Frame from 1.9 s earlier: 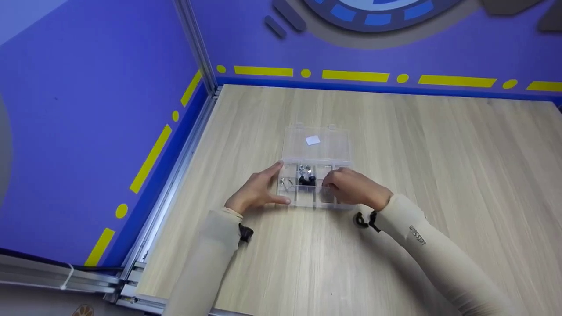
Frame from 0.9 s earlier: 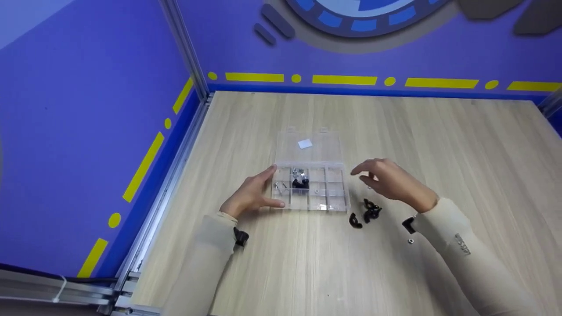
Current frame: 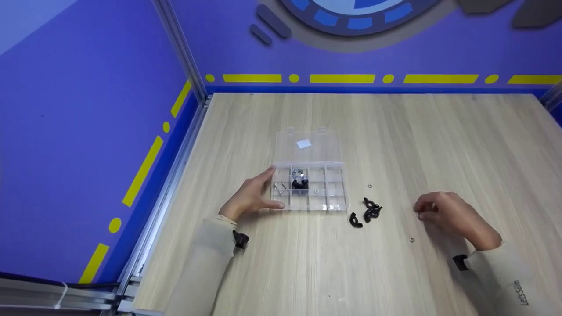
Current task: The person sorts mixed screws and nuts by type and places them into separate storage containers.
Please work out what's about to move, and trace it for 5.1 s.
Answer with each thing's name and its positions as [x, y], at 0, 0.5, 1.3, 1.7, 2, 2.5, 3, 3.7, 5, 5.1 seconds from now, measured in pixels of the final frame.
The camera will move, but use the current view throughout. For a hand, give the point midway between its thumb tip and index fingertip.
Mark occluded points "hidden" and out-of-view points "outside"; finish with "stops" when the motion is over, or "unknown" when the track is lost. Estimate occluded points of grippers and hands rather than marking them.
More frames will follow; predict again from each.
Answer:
small silver nut: [417, 215] [417, 211] hidden hidden hidden [378, 184] [335, 178] [317, 178] [314, 190] [315, 191]
right hand: [419, 218] [420, 215] [410, 197] [411, 198] [408, 199] [384, 189] [339, 181] [320, 183] [317, 194] [317, 194]

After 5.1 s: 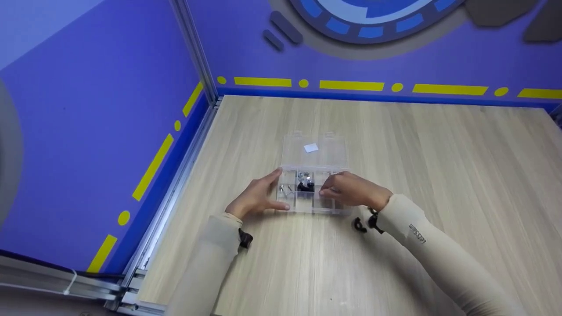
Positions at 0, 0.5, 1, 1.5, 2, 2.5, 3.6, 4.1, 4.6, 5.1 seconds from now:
small silver nut: [375, 192] [375, 192] [375, 192] [375, 192] [375, 192] [375, 192] [376, 188] [356, 185] [335, 182] [322, 188]
right hand: [323, 198] [323, 197] [347, 181] [374, 186] [380, 195] [380, 195] [379, 193] [361, 189] [342, 188] [330, 194]

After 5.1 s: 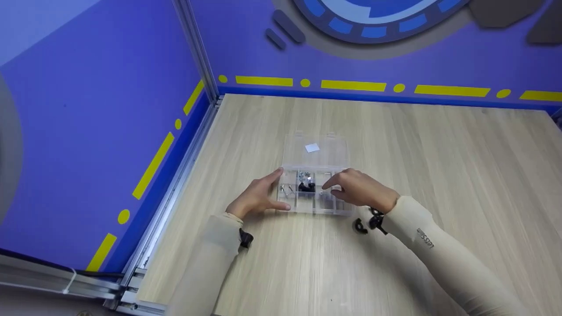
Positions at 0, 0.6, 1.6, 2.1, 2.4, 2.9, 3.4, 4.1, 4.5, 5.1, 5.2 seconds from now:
small silver nut: [417, 249] [417, 249] [417, 249] [417, 249] [417, 249] [417, 249] [417, 249] [416, 248] [415, 247] [406, 232] [402, 228]
right hand: [331, 194] [327, 198] [329, 196] [357, 192] [375, 203] [406, 223] [415, 249] [418, 250] [419, 250] [410, 237] [405, 233]

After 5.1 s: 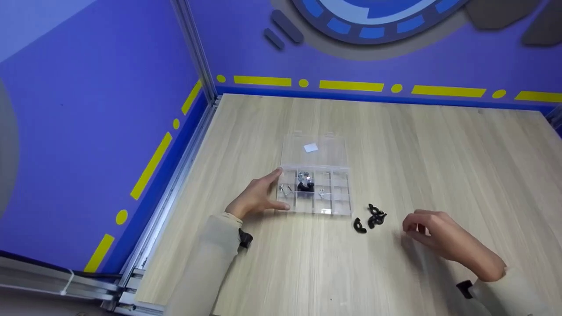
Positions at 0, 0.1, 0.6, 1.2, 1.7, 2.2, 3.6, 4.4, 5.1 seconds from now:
small silver nut: [405, 231] [401, 227] [375, 206] [340, 191] [325, 188] hidden hidden hidden hidden
right hand: [408, 236] [404, 232] [379, 213] [346, 199] [332, 195] [328, 204] [326, 210] [328, 212] [350, 192]

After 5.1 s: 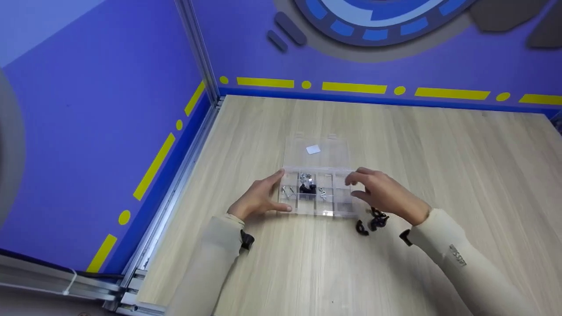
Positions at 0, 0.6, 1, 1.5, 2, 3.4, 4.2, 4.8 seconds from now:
black wing nut: [375, 212] [374, 209] [375, 210] [375, 209] [375, 210] [369, 200] [349, 184] [346, 177]
right hand: [352, 194] [375, 214] [376, 216] [375, 216] [376, 216] [373, 203] [351, 187] [348, 178]

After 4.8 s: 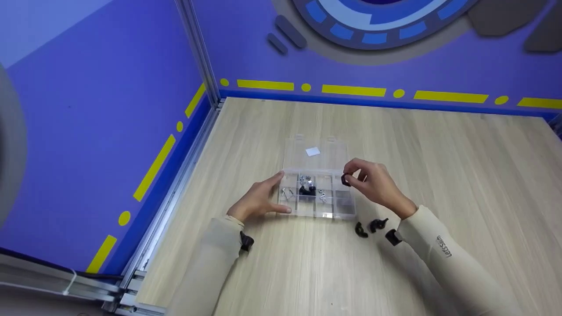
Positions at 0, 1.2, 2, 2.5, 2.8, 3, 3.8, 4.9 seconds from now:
right hand: [347, 180] [349, 180] [346, 184] [346, 184] [345, 182] [345, 181] [348, 183] [375, 224]

